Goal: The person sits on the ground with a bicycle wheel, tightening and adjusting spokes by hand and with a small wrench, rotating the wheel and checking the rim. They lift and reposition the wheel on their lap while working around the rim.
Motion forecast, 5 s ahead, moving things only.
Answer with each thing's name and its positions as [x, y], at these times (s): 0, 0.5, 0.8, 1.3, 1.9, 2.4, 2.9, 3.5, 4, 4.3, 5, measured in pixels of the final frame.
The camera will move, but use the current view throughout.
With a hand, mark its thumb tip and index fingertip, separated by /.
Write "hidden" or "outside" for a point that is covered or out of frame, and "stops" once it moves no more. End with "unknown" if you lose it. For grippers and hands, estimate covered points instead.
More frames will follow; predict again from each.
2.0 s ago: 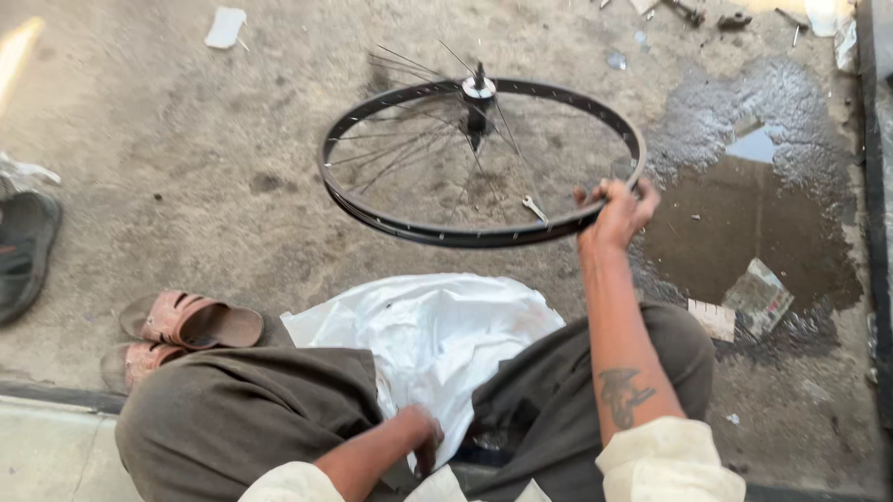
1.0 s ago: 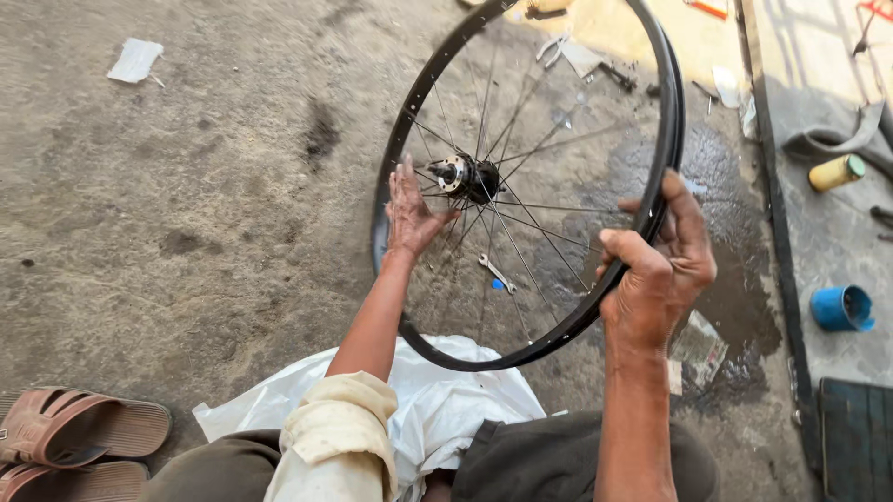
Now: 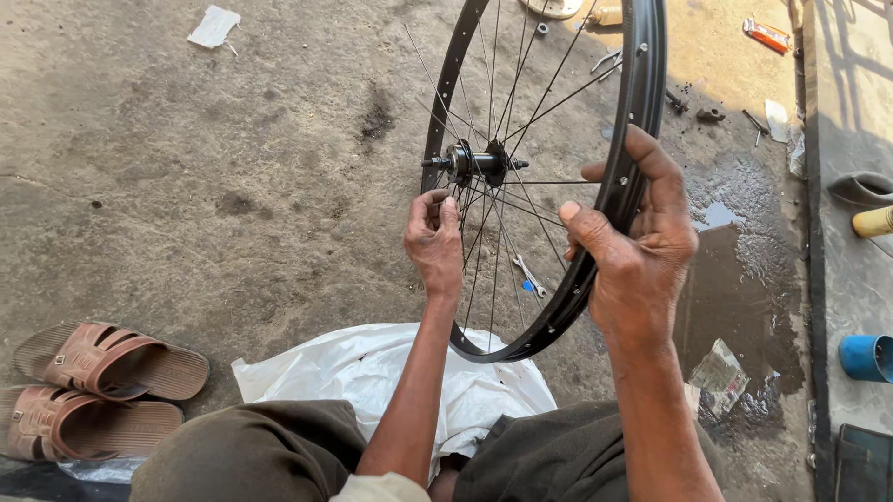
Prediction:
black spoked bicycle wheel: [530, 153] [498, 169] [464, 157] [446, 154] [487, 147] [513, 145] [532, 144] [552, 149] [502, 201] [495, 198] [573, 178]
left hand: [451, 190]/[446, 183] [566, 80]/[538, 12] [518, 68]/outside [504, 71]/[489, 5] [548, 83]/[517, 61] [581, 36]/[573, 68] [469, 204]/[450, 192] [490, 194]/[481, 183] [457, 197]/[452, 178] [449, 205]/[451, 185] [454, 199]/[455, 176]
right hand: [567, 211]/[619, 139] [575, 234]/[588, 203] [599, 258]/[586, 252] [520, 203]/[523, 191] [483, 186]/[467, 179] [578, 173]/[622, 95] [617, 168]/[686, 71] [653, 194]/[715, 108] [651, 223]/[657, 192] [623, 259]/[632, 229] [743, 216]/[767, 170]

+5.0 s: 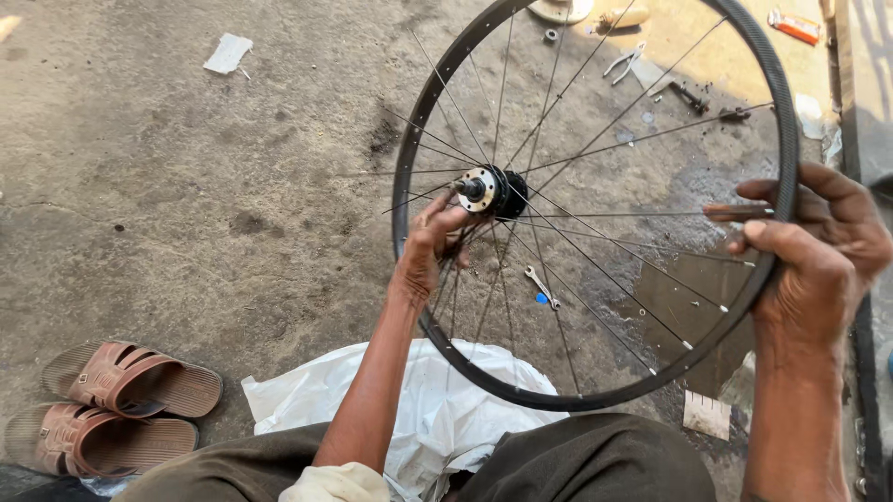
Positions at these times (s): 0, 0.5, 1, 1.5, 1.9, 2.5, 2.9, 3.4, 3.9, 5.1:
black spoked bicycle wheel: [575, 192] [583, 192] [542, 213] [446, 231] [433, 223] stops
white plastic sack: [426, 404] [426, 404] [426, 404] [426, 404] [426, 404] [422, 412] [405, 435] [437, 440] [435, 437] [411, 446]
left hand: [456, 215]/[459, 190] [443, 201]/[492, 197] [469, 187]/[469, 180] [432, 188]/[424, 189] [441, 174]/[429, 178] [365, 340]/[359, 332] [361, 439]/[346, 400] [358, 404]/[338, 377] [350, 427]/[334, 406] [399, 439]/[396, 428]
right hand: [762, 228]/[787, 178] [760, 258]/[802, 220] [744, 249]/[759, 201] [583, 248]/[588, 231] [564, 266]/[566, 253] [517, 375]/[527, 354] [492, 411]/[499, 381] [539, 344]/[543, 318] [528, 371]/[528, 349] [473, 433]/[462, 425]

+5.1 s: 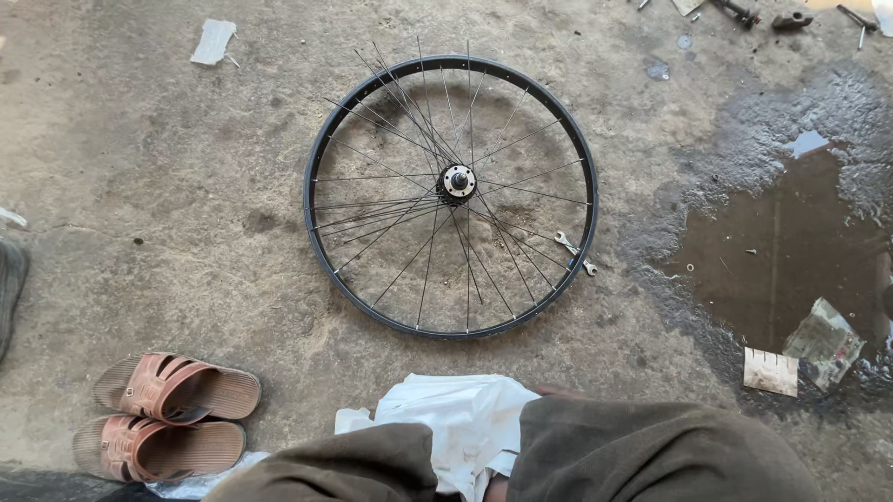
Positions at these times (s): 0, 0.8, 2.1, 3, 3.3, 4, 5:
white plastic sack: [453, 425] [439, 409] [473, 406] stops
left hand: [441, 418]/[437, 408] [424, 280]/[424, 278] [437, 214]/[435, 205] [478, 224]/[472, 224] [468, 205]/[467, 208] [467, 217]/[464, 221] [402, 241]/[390, 237]
right hand: [515, 411]/[503, 403] [491, 387]/[479, 383] [578, 263]/[581, 264] [571, 272]/[575, 265] [558, 273]/[560, 255] [493, 284]/[481, 272] [483, 311]/[479, 302]

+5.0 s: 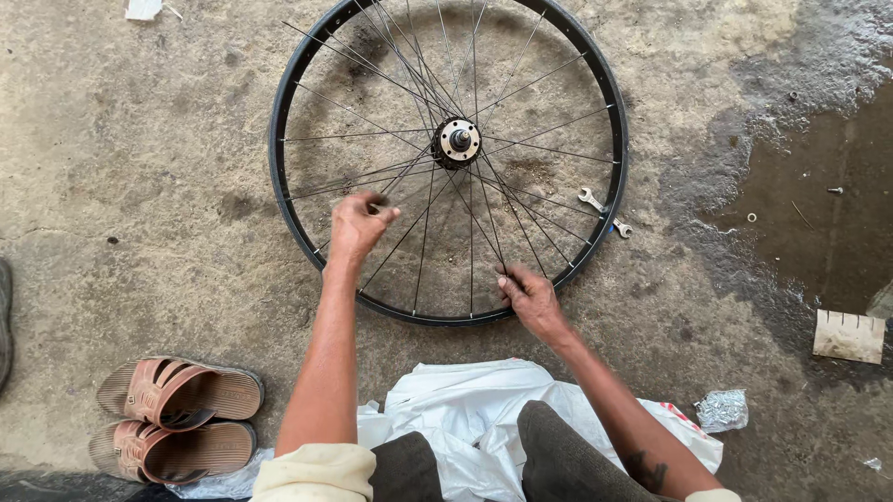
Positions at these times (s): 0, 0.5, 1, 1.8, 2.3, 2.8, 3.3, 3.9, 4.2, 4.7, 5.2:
left hand: [401, 209]/[387, 205] [476, 222]/[469, 217] [431, 206]/[425, 192] [535, 198]/[536, 197] [424, 203]/[418, 194] [404, 215]/[402, 211] [446, 258]/[440, 263] [401, 236]/[400, 227] [392, 231]/[391, 222] [406, 209]/[409, 205] [544, 180]/[510, 167]
right hand: [499, 280]/[495, 269] [488, 290]/[486, 279] [493, 286]/[490, 274] [496, 294]/[497, 298] [496, 291]/[491, 275] [498, 291]/[494, 272] [494, 293]/[489, 282] [492, 295]/[487, 282] [491, 295]/[487, 282] [490, 296]/[486, 283] [490, 302]/[490, 300]

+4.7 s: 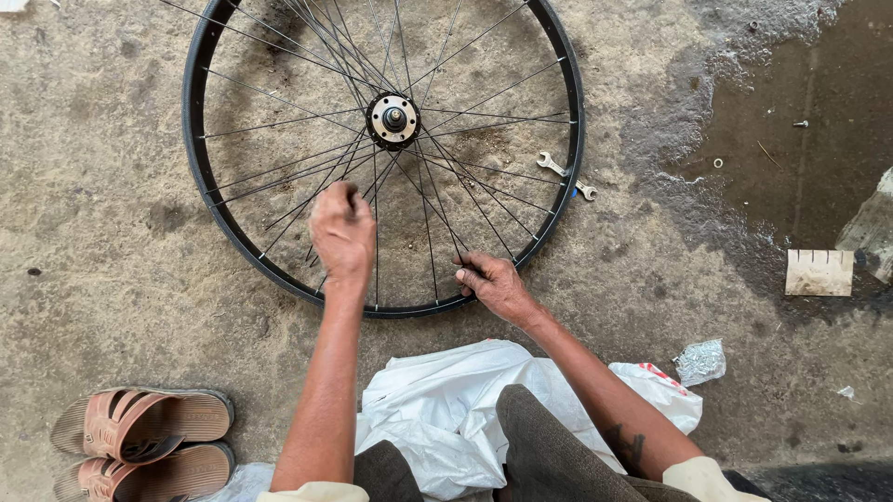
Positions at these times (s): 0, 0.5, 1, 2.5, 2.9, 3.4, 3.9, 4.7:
left hand: [357, 194]/[360, 190] [496, 146]/[462, 136] [459, 156]/[456, 141] [320, 195]/[307, 171] [435, 231]/[437, 234] [441, 228]/[440, 220] [429, 203]/[431, 196] [322, 153]/[320, 144]
right hand: [458, 274]/[453, 261] [459, 280]/[460, 278] [457, 277]/[454, 265] [463, 272]/[457, 261] [460, 273]/[454, 276] [434, 280]/[429, 264] [437, 285]/[440, 276] [465, 271]/[462, 260]

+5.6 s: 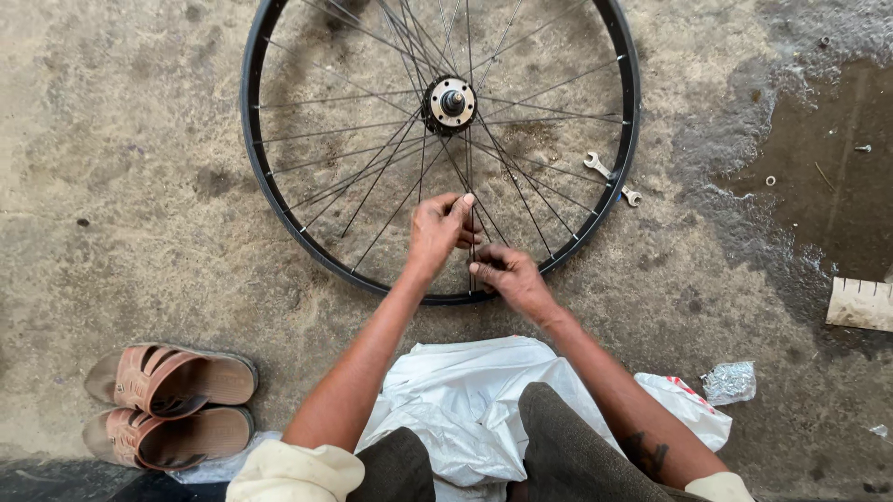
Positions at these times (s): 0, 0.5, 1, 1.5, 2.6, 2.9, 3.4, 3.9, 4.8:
black spoked bicycle wheel: [440, 112] [440, 109] [436, 111] [428, 110] [439, 131] [485, 208] [489, 203] [491, 202] [426, 88]
left hand: [471, 199]/[468, 199] [462, 304]/[467, 284] [457, 295]/[455, 283] [494, 264]/[480, 249] [496, 249]/[490, 243] [484, 241]/[478, 237] [491, 235]/[489, 228] [498, 228]/[496, 220] [505, 212]/[499, 216]
right hand: [473, 270]/[471, 266] [472, 262]/[465, 249] [484, 259]/[467, 256] [506, 279]/[496, 257] [738, 414]/[750, 409] outside outside outside [758, 497]/[772, 482]

